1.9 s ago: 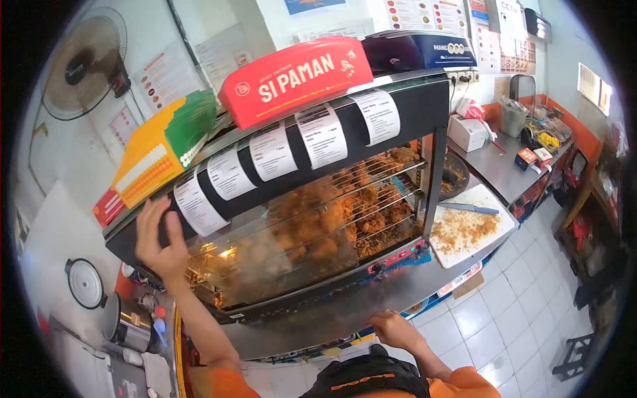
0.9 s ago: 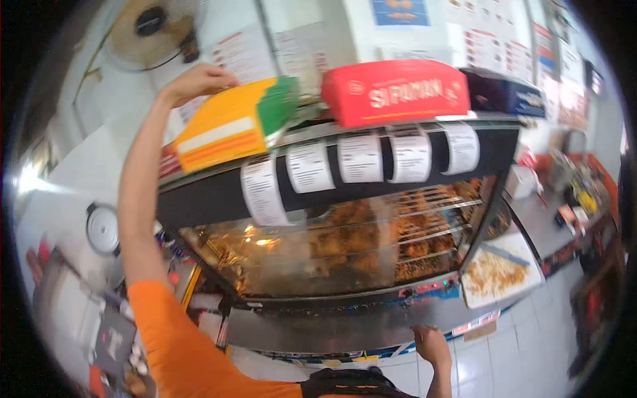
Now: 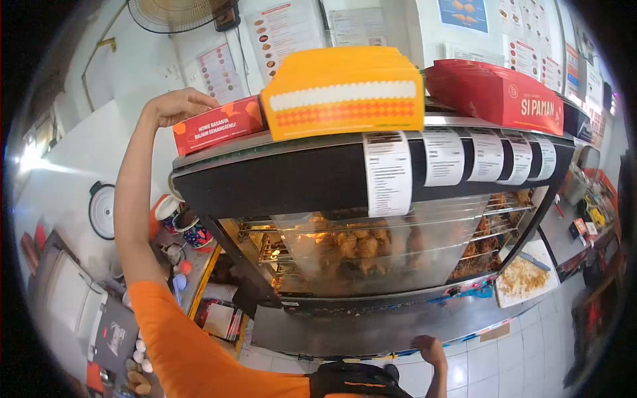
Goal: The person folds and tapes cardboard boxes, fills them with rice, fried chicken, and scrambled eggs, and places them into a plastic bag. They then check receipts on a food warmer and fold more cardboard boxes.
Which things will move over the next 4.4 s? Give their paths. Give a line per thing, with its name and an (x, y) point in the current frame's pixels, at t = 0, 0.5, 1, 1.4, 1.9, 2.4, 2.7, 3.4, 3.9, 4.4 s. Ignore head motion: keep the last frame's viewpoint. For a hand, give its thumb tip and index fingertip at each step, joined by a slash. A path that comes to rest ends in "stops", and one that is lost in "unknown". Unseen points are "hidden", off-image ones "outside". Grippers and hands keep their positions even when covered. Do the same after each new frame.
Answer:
left hand: (206, 113)/(213, 117) (213, 113)/(225, 113) (217, 111)/(219, 110) (212, 107)/(216, 105) (208, 106)/(214, 103) (214, 108)/(221, 108) (219, 117)/(231, 110) (219, 121)/(232, 111) (200, 110)/(210, 77) (200, 111)/(206, 118)
right hand: (418, 343)/(415, 341) (406, 336)/(403, 336) stops

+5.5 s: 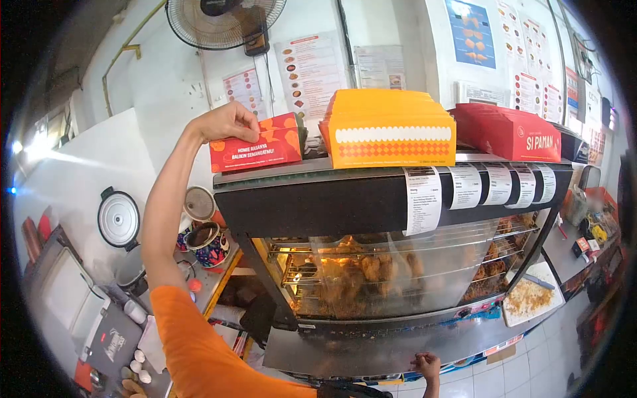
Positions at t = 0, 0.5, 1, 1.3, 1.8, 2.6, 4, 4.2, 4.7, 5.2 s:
red and green cardboard food box: (257, 143) (180, 143) (331, 385) (448, 397) (498, 365) (472, 393) (470, 363) (477, 360) (479, 353) (452, 333)
red cardboard food box with white inside: hidden hidden hidden (410, 379) (527, 354) (534, 302) (534, 302) (534, 302) (534, 302) (523, 302)
left hand: (255, 143)/(252, 140) (169, 168)/(165, 151) (341, 396)/(342, 383) outside (479, 395)/(480, 389) outside (448, 377)/(450, 368) (460, 373)/(465, 365) (479, 359)/(483, 359) (443, 357)/(449, 352)
right hand: (419, 355)/(418, 357) (416, 360)/(415, 358) outside/(363, 369) outside/(440, 388) (544, 369)/(539, 364) (496, 394)/(486, 383) (477, 397)/(484, 386) (483, 390)/(487, 381) (485, 375)/(493, 363) (537, 318)/(543, 319)

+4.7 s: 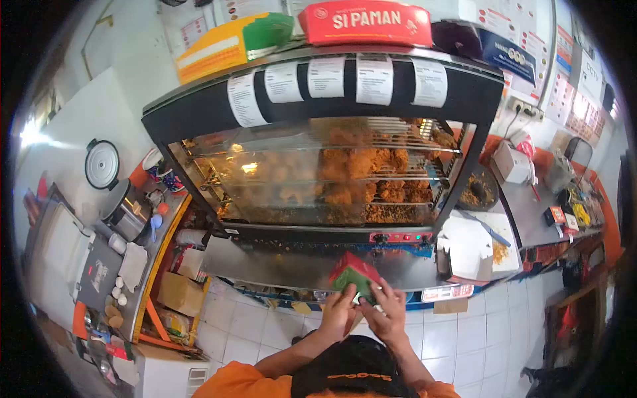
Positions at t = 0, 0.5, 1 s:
red and green cardboard food box: (355, 279) (360, 256) (366, 245)
left hand: (349, 285)/(357, 288) (344, 280)/(353, 277) (459, 279)/(467, 269)
right hand: (362, 310)/(366, 298) (478, 273)/(488, 278) (476, 277)/(481, 278)

